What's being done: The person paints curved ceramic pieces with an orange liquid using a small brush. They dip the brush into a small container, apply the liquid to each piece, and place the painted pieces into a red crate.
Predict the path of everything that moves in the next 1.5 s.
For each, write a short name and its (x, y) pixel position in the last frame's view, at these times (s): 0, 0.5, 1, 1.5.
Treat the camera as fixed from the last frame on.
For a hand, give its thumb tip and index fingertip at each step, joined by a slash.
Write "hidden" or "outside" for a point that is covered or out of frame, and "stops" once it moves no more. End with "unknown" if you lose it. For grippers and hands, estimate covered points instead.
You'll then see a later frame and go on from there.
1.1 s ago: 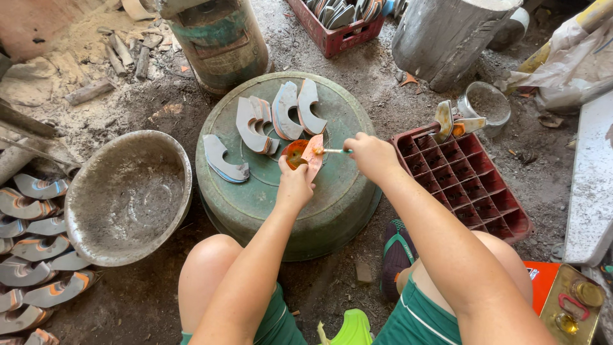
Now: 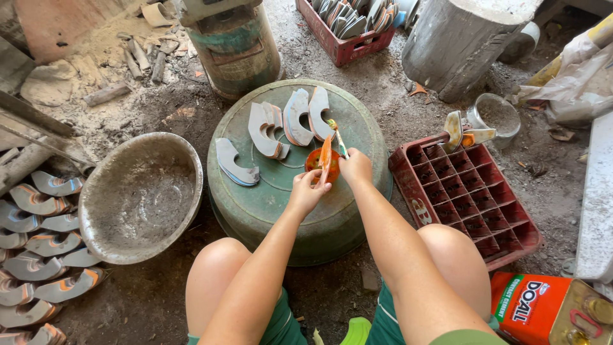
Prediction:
curved ceramic piece with orange coating: (326, 158) (301, 130) (315, 135) (318, 134)
small white brush: (339, 139) (361, 138) (368, 138) (364, 142)
small orange container: (322, 165) (344, 163) (347, 161) (349, 173)
left hand: (329, 184)/(320, 170) (311, 163)/(302, 148) (326, 165)/(316, 150) (314, 173)/(309, 148)
right hand: (340, 156)/(344, 156) (362, 161)/(370, 161) stops

